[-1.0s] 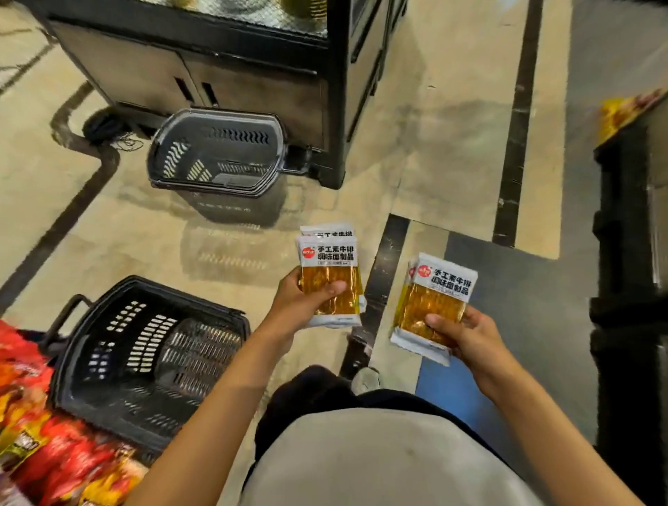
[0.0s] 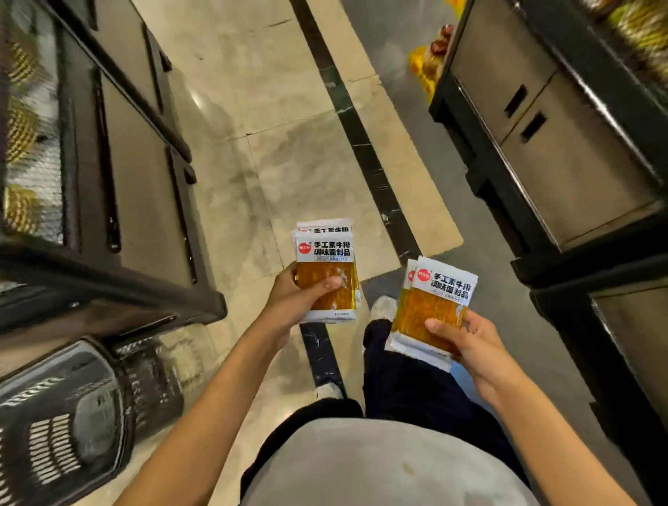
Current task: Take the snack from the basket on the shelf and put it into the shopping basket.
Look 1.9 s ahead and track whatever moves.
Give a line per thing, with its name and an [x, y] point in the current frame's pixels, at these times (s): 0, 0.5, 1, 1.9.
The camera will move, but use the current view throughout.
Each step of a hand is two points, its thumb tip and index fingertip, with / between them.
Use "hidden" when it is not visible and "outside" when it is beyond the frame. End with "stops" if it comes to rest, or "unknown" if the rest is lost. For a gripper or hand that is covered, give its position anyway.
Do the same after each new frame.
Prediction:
bunch of orange-and-white snack packets: [327, 272] [390, 121] outside outside
bunch of orange-and-white snack packets: [431, 312] [487, 126] outside outside
left hand: [341, 279]/[325, 262] [405, 110]/[389, 109] outside outside
right hand: [422, 326]/[424, 306] [482, 123]/[485, 119] outside outside

